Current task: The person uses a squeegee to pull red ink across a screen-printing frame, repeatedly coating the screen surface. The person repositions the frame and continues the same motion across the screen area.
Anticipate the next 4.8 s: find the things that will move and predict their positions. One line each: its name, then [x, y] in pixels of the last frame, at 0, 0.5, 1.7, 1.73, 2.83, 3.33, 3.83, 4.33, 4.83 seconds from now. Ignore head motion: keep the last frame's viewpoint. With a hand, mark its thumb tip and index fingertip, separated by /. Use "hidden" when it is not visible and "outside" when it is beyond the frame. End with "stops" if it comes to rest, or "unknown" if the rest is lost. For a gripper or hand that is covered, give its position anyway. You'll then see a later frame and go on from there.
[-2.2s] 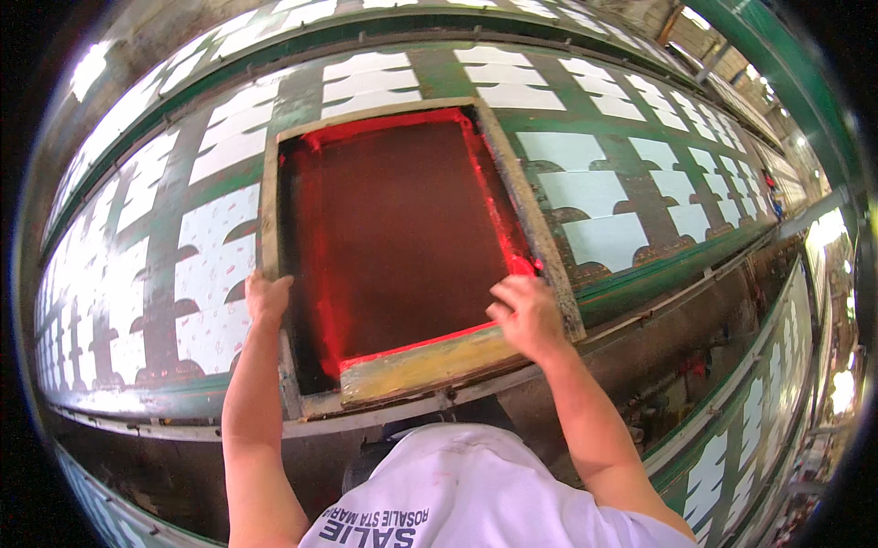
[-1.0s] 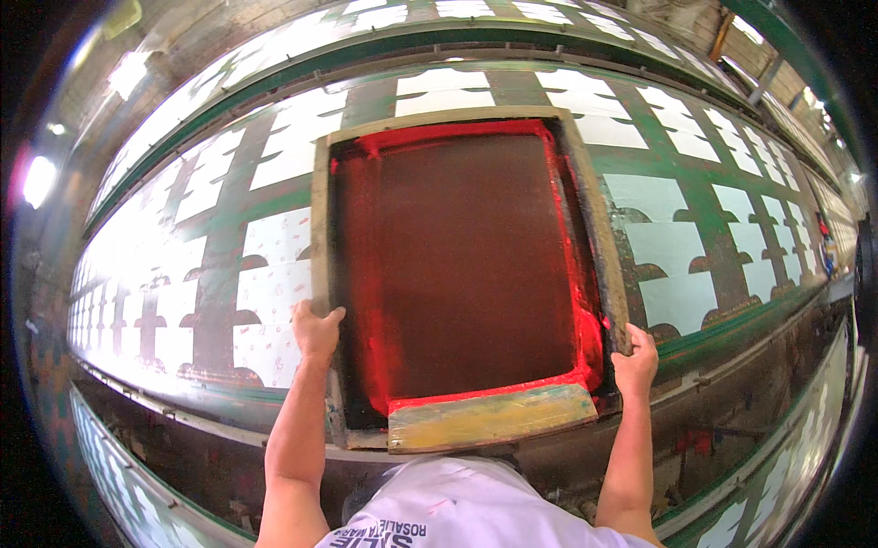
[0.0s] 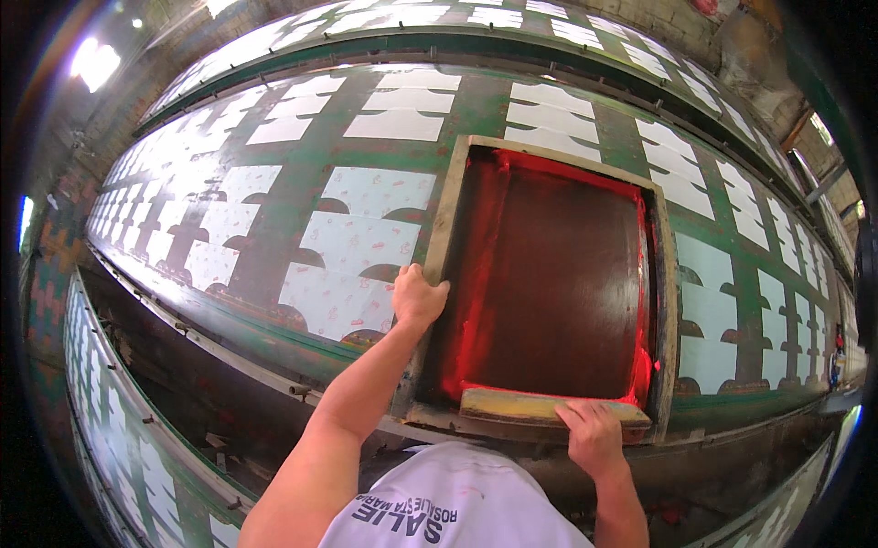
wooden screen-printing frame: [556, 285] [548, 296] [547, 280] [547, 279] [549, 297] [556, 292] [543, 282] [562, 288] [590, 286]
wooden squeegee: [553, 411] [552, 422] [577, 181] [577, 179] [572, 328] [551, 417] [556, 418] [546, 420] [573, 423]
left hand: [445, 284]/[421, 274] [450, 270]/[424, 255] [412, 279]/[410, 278] [412, 280]/[410, 280] [426, 268]/[418, 258] [441, 268]/[415, 255] [430, 266]/[399, 266] [428, 281]/[403, 275] [423, 278]/[405, 272]
right hand: [573, 424]/[561, 410] [565, 427]/[549, 411] [582, 185]/[567, 177] [584, 182]/[568, 173] [576, 331]/[563, 325] [533, 432]/[543, 407] [634, 403]/[645, 385] [651, 373]/[668, 348] [675, 368]/[687, 348]

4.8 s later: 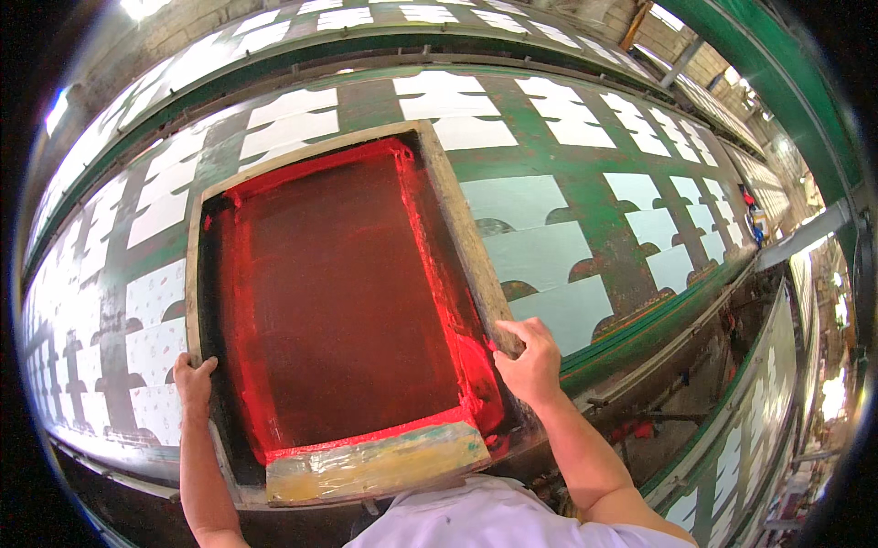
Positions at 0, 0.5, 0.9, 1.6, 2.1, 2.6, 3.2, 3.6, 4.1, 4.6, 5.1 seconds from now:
wooden screen-printing frame: [346, 304] [483, 265] [530, 256] [518, 268] [533, 274] [530, 269] [520, 265] [513, 255] [513, 265] [527, 272] [527, 274]
wooden squeegee: [377, 464] [535, 407] [581, 382] [572, 382] [588, 365] [573, 359] [520, 197] [508, 149] [516, 163] [558, 271] [581, 362]
left hand: [211, 361]/[198, 361] [324, 330]/[296, 330] [401, 319]/[370, 320] [420, 312]/[389, 315] [430, 288]/[396, 288] [427, 289]/[395, 288] [413, 305]/[390, 305] [408, 313]/[389, 312] [404, 313]/[389, 311] [411, 295]/[388, 295] [419, 293]/[386, 294]
right hand: [500, 351]/[502, 323] [607, 309]/[612, 283] [634, 296]/[637, 274] [610, 389]/[598, 378] [601, 369]/[582, 364] [582, 363]/[564, 353] [516, 202]/[498, 196] [507, 151]/[487, 146] [511, 169]/[497, 167] [556, 275]/[539, 272] [579, 371]/[569, 365]

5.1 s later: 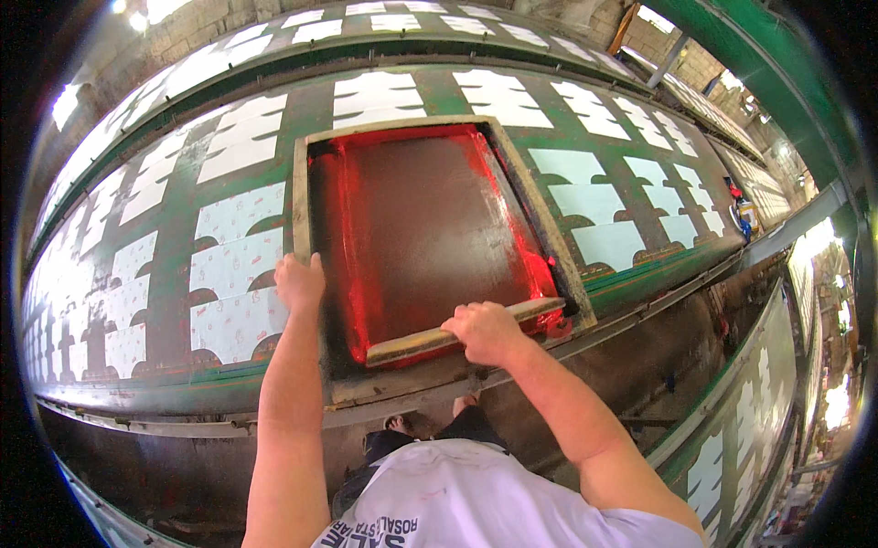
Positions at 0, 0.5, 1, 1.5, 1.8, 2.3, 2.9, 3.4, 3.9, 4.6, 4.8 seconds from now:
wooden screen-printing frame: [425, 244] [420, 240] [432, 231] [434, 225] [470, 212] [558, 203] [580, 205] [573, 212] [586, 211] [580, 210] [578, 209]
wooden squeegee: [466, 330] [471, 343] [459, 357] [464, 358] [501, 338] [595, 308] [618, 302] [628, 286] [633, 285] [596, 217] [576, 179]
left hand: [316, 255]/[291, 257] [304, 259]/[279, 270] [301, 267]/[277, 275] [299, 278]/[279, 282] [317, 259]/[302, 262] [444, 233]/[423, 236] [501, 229]/[472, 230] [508, 229]/[483, 232] [515, 211]/[488, 210] [513, 214]/[489, 215] [510, 219]/[489, 219]
right hand: [464, 340]/[453, 332] [500, 345]/[496, 321] [547, 266]/[556, 240] [554, 255]/[558, 228] [582, 236]/[584, 211] [638, 236]/[638, 218] [653, 238]/[653, 222] [646, 295]/[636, 285] [640, 287]/[626, 282] [600, 220]/[587, 212] [578, 180]/[565, 176]

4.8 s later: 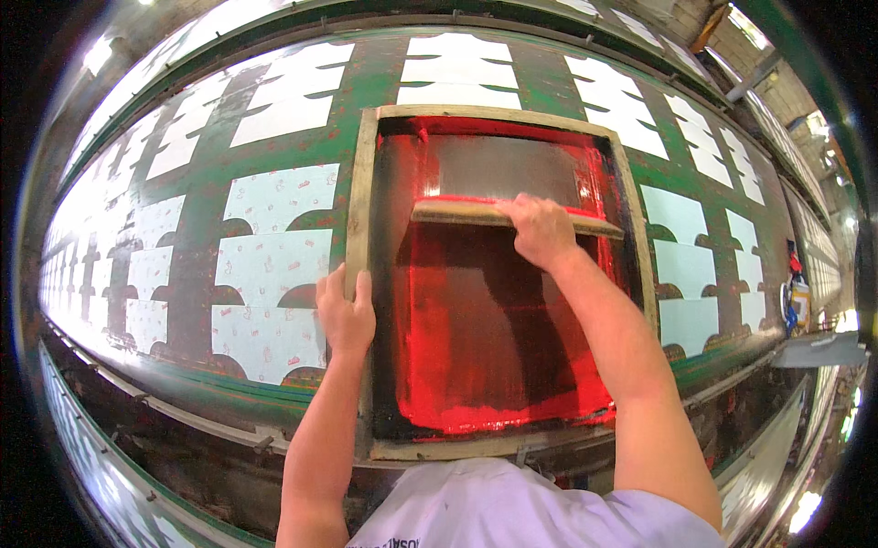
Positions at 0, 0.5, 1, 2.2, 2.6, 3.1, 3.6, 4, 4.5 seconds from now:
wooden screen-printing frame: [499, 269] [497, 254] [496, 262] [512, 278] [503, 262] [515, 270] [529, 267] [595, 257] [664, 265]
wooden squeegee: [519, 216] [514, 132] [519, 137] [523, 416] [526, 426] [505, 418] [513, 427] [578, 402] [660, 388]
left hand: [363, 275]/[343, 267] [353, 283]/[340, 275] [351, 282]/[339, 273] [373, 267]/[340, 260] [359, 266]/[325, 270] [352, 274]/[317, 273] [343, 280]/[316, 278] [410, 258]/[387, 256] [547, 274]/[521, 273]
right hand: [521, 219]/[502, 209] [519, 133]/[496, 124] [523, 142]/[513, 137] [499, 439]/[511, 411] [570, 424]/[578, 398] [623, 347]/[644, 316] [645, 346]/[659, 317] [687, 325]/[697, 300] [720, 325]/[727, 303]

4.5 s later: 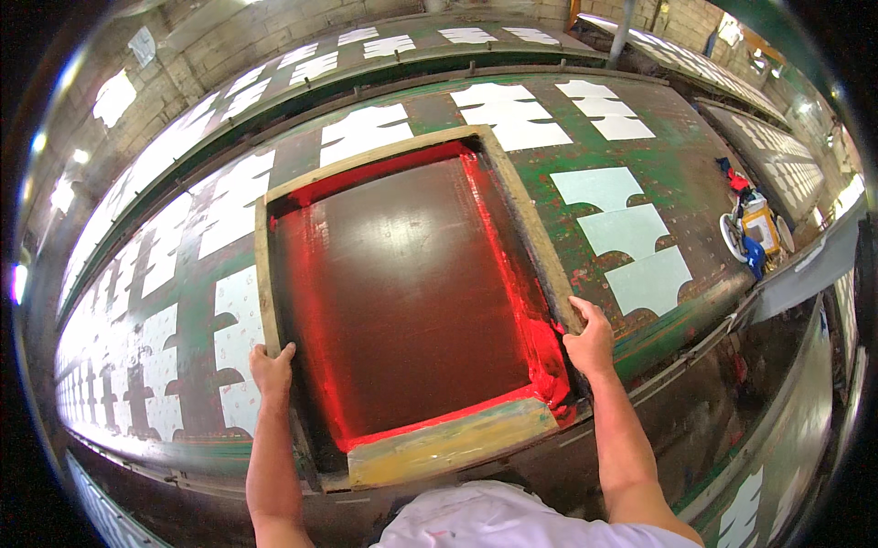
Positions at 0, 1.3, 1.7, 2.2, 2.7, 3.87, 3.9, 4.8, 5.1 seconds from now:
wooden screen-printing frame: [409, 299] [434, 297] [437, 312] [433, 302] [432, 293] [447, 317] [449, 316] [441, 293] [454, 296]
wooden squeegee: [453, 443] [484, 413] [490, 434] [455, 323] [422, 194] [466, 338] [469, 348] [491, 426] [488, 428]
left hand: [290, 347]/[272, 351] [333, 328]/[311, 330] [330, 321]/[307, 318] [324, 327]/[306, 325] [316, 340]/[303, 334] [312, 334]/[300, 330] [315, 333]/[301, 328] [320, 339]/[294, 350] [319, 344]/[294, 352]
right hand: [570, 332]/[572, 299] [497, 415]/[474, 409] [510, 436]/[480, 425] [469, 323]/[445, 315] [422, 194]/[406, 195] [475, 334]/[454, 330] [480, 348]/[459, 345] [565, 376]/[565, 355] [587, 336]/[597, 298]

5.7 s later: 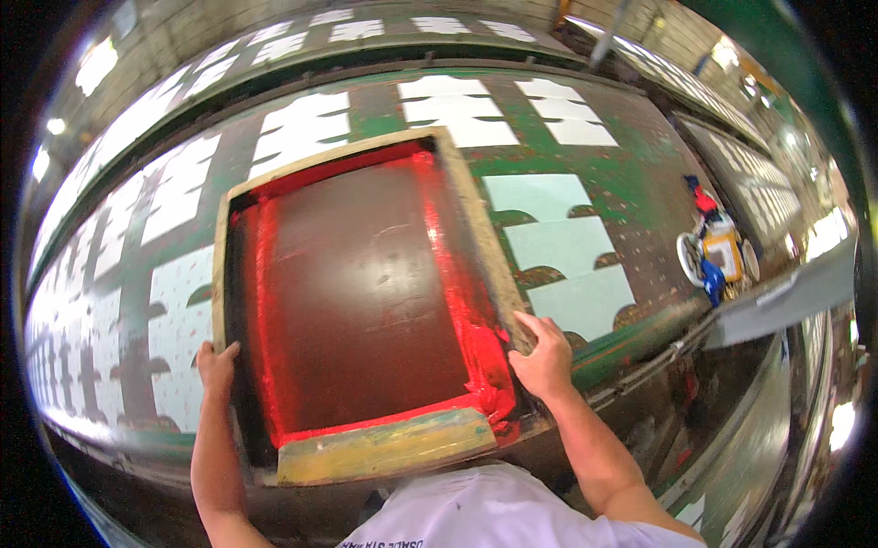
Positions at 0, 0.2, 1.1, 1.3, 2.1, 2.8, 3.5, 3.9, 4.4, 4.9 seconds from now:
wooden screen-printing frame: [362, 299] [380, 291] [561, 248] [560, 249] [548, 257] [559, 264] [546, 257] [537, 248] [541, 260] [554, 270]
wooden squeegee: [387, 447] [404, 442] [610, 365] [609, 365] [602, 354] [596, 350] [540, 173] [529, 146] [548, 181] [593, 312]
left hand: [236, 348]/[217, 350] [232, 339]/[213, 342] [425, 296]/[396, 305] [426, 295]/[396, 306] [451, 282]/[420, 287] [453, 273]/[423, 273] [438, 291]/[422, 295] [439, 295]/[425, 298] [435, 292]/[420, 296] [446, 281]/[416, 288]
right hand: [516, 351]/[518, 315] [534, 337]/[536, 300] [658, 291]/[660, 267] [658, 293]/[661, 268] [613, 357]/[599, 351] [609, 352]/[591, 341] [532, 177]/[515, 174] [529, 149]/[510, 144] [547, 182]/[531, 183] [599, 313]/[583, 312]

